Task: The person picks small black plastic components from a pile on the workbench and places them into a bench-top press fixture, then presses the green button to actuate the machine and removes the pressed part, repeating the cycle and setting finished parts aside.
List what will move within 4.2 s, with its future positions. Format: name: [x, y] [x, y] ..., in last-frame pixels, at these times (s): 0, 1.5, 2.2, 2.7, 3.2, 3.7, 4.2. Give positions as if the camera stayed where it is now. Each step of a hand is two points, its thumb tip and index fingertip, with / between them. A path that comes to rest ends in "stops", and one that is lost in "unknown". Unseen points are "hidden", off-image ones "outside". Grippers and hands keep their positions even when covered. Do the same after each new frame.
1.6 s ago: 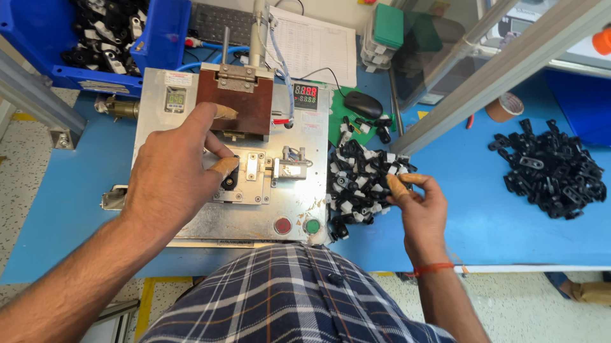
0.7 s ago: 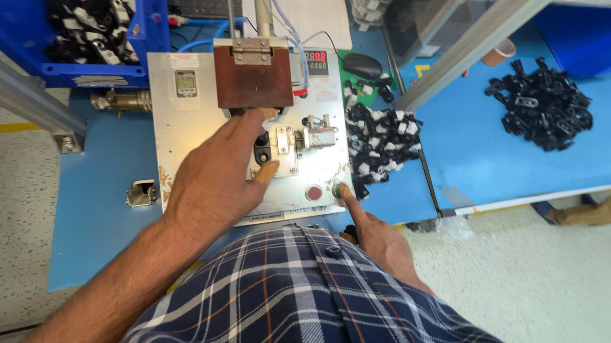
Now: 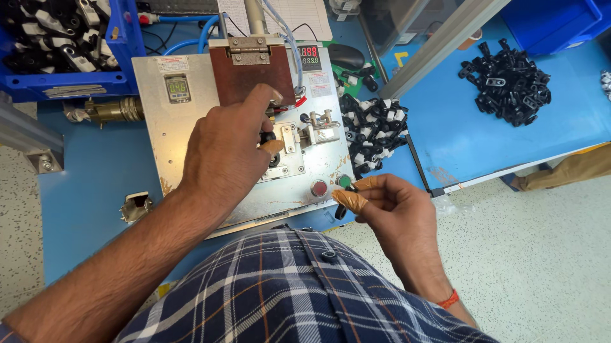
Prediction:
black and white plastic component: [344, 204] [270, 152] stops
left hand: [277, 146]/[275, 105] [118, 99]/[85, 54] [337, 85]/[311, 68] outside [292, 133]/[241, 30] [281, 138]/[228, 42] [283, 137]/[244, 45]
right hand: [349, 201]/[353, 189] [312, 224]/[340, 184] [329, 232]/[347, 175] [340, 230]/[350, 175] [346, 220]/[350, 179] [378, 175]/[379, 146] [396, 161]/[399, 148]

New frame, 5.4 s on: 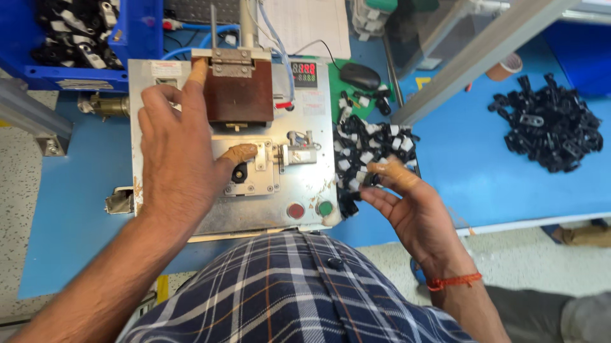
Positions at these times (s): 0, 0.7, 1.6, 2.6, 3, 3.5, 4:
black and white plastic component: [239, 171] [239, 171] [196, 77] hidden hidden hidden hidden
black and white plastic component: [369, 179] [336, 248] [265, 182] [236, 164] stops
left hand: [253, 152]/[199, 63] [228, 177]/[201, 97] [124, 45]/[101, 31] [17, 53]/outside [168, 169]/[106, 81] [238, 156]/[186, 51] [245, 155]/[186, 54]
right hand: [397, 177]/[382, 169] [320, 240]/[328, 209] [248, 185]/[252, 166] [263, 212]/[293, 193] [281, 264]/[313, 208] [296, 256]/[320, 204] [313, 254]/[325, 204]

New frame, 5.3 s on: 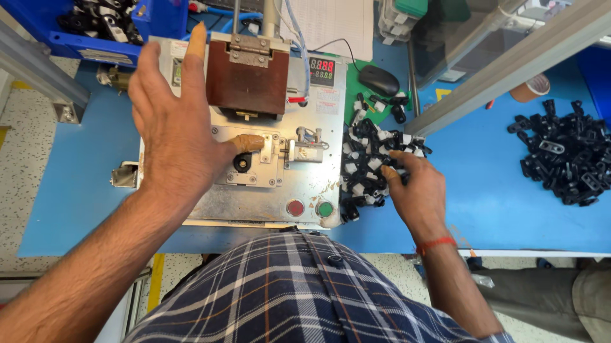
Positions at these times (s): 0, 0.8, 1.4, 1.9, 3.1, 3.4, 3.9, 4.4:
black and white plastic component: [243, 160] [243, 160] [243, 160] [243, 160] [192, 104] [69, 112] hidden hidden
black and white plastic component: hidden [378, 165] [383, 184] [320, 250] [261, 177] [246, 147] [237, 158] [237, 158]
left hand: [239, 145]/[199, 31] [242, 147]/[210, 39] [237, 158]/[191, 46] [206, 165]/[179, 77] [121, 79]/[82, 13] outside [45, 28]/outside [160, 148]/[79, 35]
right hand: [384, 170]/[390, 156] [389, 169]/[375, 157] [387, 184]/[388, 167] [288, 243]/[311, 206] [227, 169]/[243, 159] [197, 139]/[215, 132] [209, 158]/[234, 150] [265, 254]/[309, 210]

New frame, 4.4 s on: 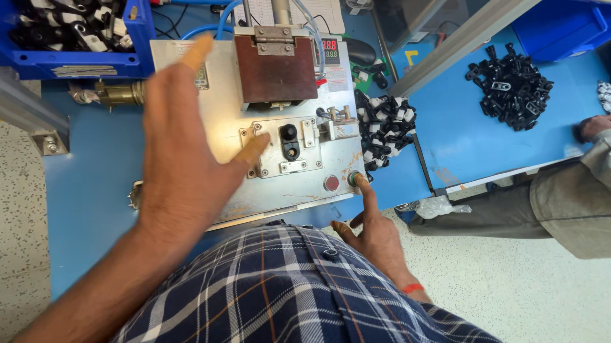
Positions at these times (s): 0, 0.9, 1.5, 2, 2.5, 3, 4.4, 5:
black and white plastic component: [289, 142] [289, 142] [289, 142] [289, 142] [289, 142] [289, 142] [293, 141] [150, 145]
black and white plastic component: hidden hidden hidden hidden [393, 137] [399, 148] [353, 188] [299, 133]
left hand: [261, 146]/[196, 50] [312, 134]/[277, 34] [306, 133]/[272, 27] [300, 135]/[268, 38] [312, 132]/[288, 36] [335, 147]/[305, 63] [300, 124]/[313, 85] [143, 134]/[123, 76]
right hand: [335, 223]/[362, 176] [354, 225]/[364, 170] [397, 171]/[407, 147] [410, 162]/[417, 153] [402, 144]/[399, 130] [401, 164]/[408, 135] [361, 187]/[366, 178] [277, 130]/[288, 119]

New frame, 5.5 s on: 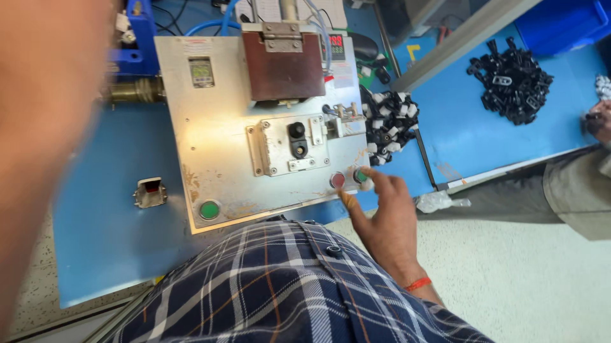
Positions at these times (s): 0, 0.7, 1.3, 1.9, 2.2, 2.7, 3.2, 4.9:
black and white plastic component: [297, 139] [297, 139] [297, 139] [297, 139] [297, 139] [297, 139] [297, 139] [337, 74]
black and white plastic component: hidden hidden hidden hidden hidden hidden [403, 121] [342, 159]
left hand: [136, 33]/outside [311, 134]/[275, 53] [322, 129]/[286, 40] [306, 131]/[285, 31] [320, 126]/[289, 33] [308, 128]/[288, 42] [319, 126]/[293, 47] [346, 29]/[319, 42]
right hand: [338, 194]/[363, 169] [349, 222]/[368, 170] [366, 214]/[372, 166] [393, 178]/[401, 150] [392, 179]/[399, 156] [402, 152]/[407, 137] [405, 131]/[408, 109] [348, 154]/[354, 146]

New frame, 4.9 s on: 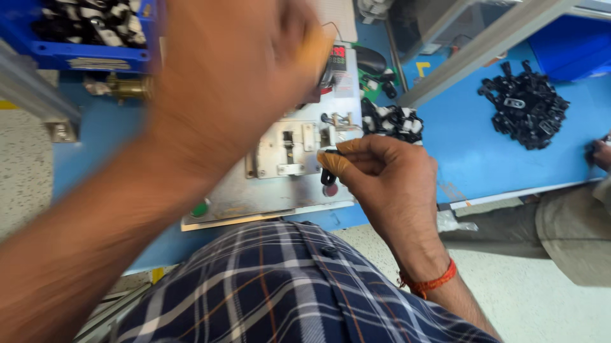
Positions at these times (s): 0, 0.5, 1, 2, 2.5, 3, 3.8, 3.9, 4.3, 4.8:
black and white plastic component: [323, 81] [160, 137] hidden hidden hidden hidden hidden hidden hidden hidden
black and white plastic component: [329, 168] [298, 135] [290, 147] stops
black and white plastic component: hidden hidden hidden hidden hidden hidden [398, 163] [412, 162] [378, 217] [363, 232]
left hand: [317, 33]/[290, 44] [159, 120]/[125, 51] [170, 45]/outside [309, 134]/[275, 45] [303, 135]/[276, 46] [306, 132]/[277, 39] [297, 132]/[278, 47] [313, 129]/[281, 40] [318, 165]/[294, 83] [307, 158]/[295, 78]
right hand: [327, 162]/[336, 155] [281, 134]/[292, 126] [333, 208]/[356, 183] [353, 230]/[362, 180] [380, 196]/[392, 162] [390, 191]/[397, 172] [392, 167]/[393, 156] [406, 161]/[407, 149] [365, 222]/[370, 177] [357, 224]/[360, 201]

